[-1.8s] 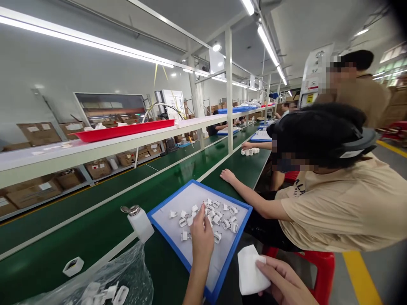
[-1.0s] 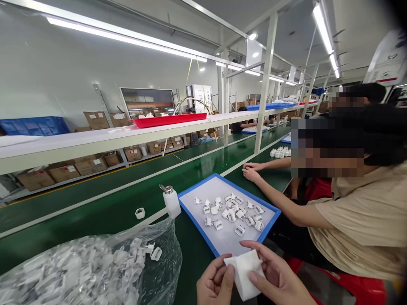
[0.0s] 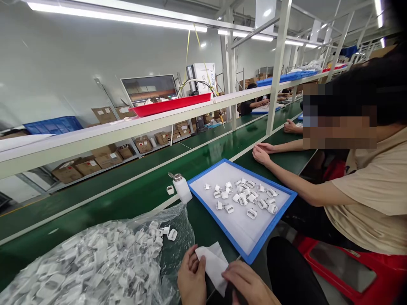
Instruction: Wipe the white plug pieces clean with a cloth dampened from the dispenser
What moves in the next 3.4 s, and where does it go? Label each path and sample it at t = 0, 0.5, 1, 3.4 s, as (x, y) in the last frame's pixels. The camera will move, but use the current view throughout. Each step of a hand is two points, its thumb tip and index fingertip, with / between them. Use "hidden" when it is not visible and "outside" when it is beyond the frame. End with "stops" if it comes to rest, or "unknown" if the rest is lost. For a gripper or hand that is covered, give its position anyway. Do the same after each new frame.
white wiping cloth: (214, 264) (204, 259) (213, 271) (249, 263)
left hand: (207, 254)/(197, 246) (207, 259)/(197, 249) (205, 253)/(205, 255) (249, 267)/(242, 255)
right hand: (231, 283)/(220, 281) (209, 255)/(206, 256) (219, 271)/(212, 275) (248, 239)/(243, 249)

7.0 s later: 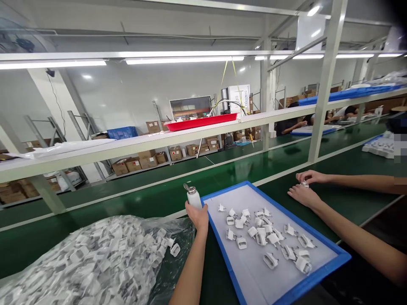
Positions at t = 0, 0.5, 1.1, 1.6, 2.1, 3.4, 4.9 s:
white wiping cloth: hidden hidden (288, 253) (273, 245) (272, 248) (269, 241) hidden
white dispenser bottle with metal cap: (195, 201) (201, 187) (251, 216) (246, 220) (245, 220) (237, 217) (198, 200)
left hand: (200, 199)/(191, 197) (208, 189)/(199, 185) (240, 223)/(255, 205) (223, 215)/(249, 207) (222, 210)/(251, 207) (218, 211)/(241, 202) (174, 252)/(173, 245)

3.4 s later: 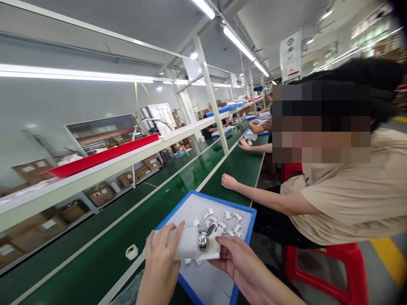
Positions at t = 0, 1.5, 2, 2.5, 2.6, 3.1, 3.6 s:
white wiping cloth: (211, 249) hidden hidden hidden outside outside outside
white dispenser bottle with metal cap: (184, 243) (140, 252) stops
left hand: (164, 251)/(184, 224) outside outside outside outside outside outside
right hand: (213, 234)/(214, 237) (201, 206)/(200, 211) unknown

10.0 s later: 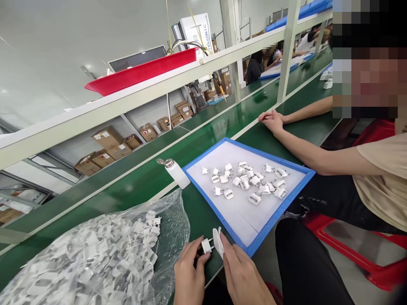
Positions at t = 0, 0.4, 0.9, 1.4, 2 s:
white wiping cloth: (218, 242) (204, 243) (210, 259) (209, 260) (209, 255)
left hand: (205, 250)/(205, 238) (196, 255)/(206, 254) (199, 255)/(205, 245) (197, 251)/(206, 248) (197, 256)/(208, 245)
right hand: (227, 256)/(219, 229) (217, 256)/(204, 226) (220, 275)/(210, 250) (217, 274)/(206, 249) (219, 270)/(208, 243)

